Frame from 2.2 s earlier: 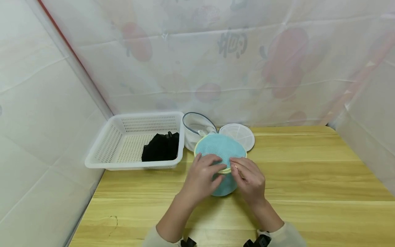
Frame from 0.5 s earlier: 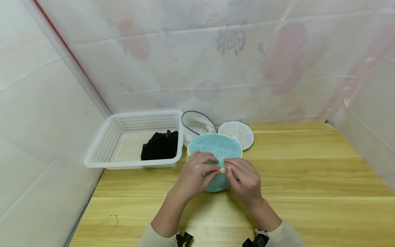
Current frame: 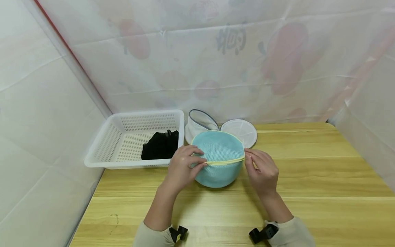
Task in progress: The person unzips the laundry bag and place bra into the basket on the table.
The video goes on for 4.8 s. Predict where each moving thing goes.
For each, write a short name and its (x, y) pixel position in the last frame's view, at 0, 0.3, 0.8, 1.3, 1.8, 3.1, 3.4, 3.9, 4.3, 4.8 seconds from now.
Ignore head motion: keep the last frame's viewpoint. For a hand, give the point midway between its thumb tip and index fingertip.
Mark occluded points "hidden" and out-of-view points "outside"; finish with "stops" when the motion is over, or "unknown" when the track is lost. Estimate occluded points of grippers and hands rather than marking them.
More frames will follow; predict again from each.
blue mesh laundry bag: (218, 159) (219, 159) (219, 160) (218, 162) (217, 162) (221, 168) (221, 168) (221, 167) (216, 167) (217, 173)
yellow bra with black straps: hidden hidden hidden hidden hidden (220, 162) (220, 162) (220, 162) (221, 166) (223, 176)
left hand: (212, 165) (211, 166) (216, 171) (217, 166) (212, 155) (219, 160) (219, 164) (223, 165) (225, 164) (227, 170)
right hand: (253, 154) (256, 153) (256, 149) (237, 167) (232, 168) (273, 142) (262, 150) (247, 154) (247, 155) (253, 155)

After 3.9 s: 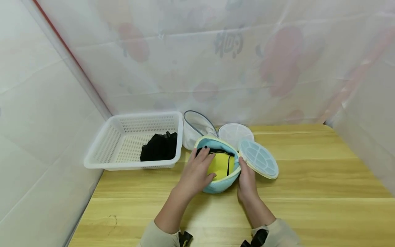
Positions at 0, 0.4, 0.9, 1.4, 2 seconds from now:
blue mesh laundry bag: (219, 168) (215, 168) (215, 174) (216, 175) (217, 177)
yellow bra with black straps: (220, 165) (219, 167) (221, 177) (223, 180) (209, 149)
left hand: (221, 166) (223, 165) (225, 171) (231, 172) (203, 141)
right hand: (245, 155) (245, 156) (251, 156) (249, 159) (253, 157)

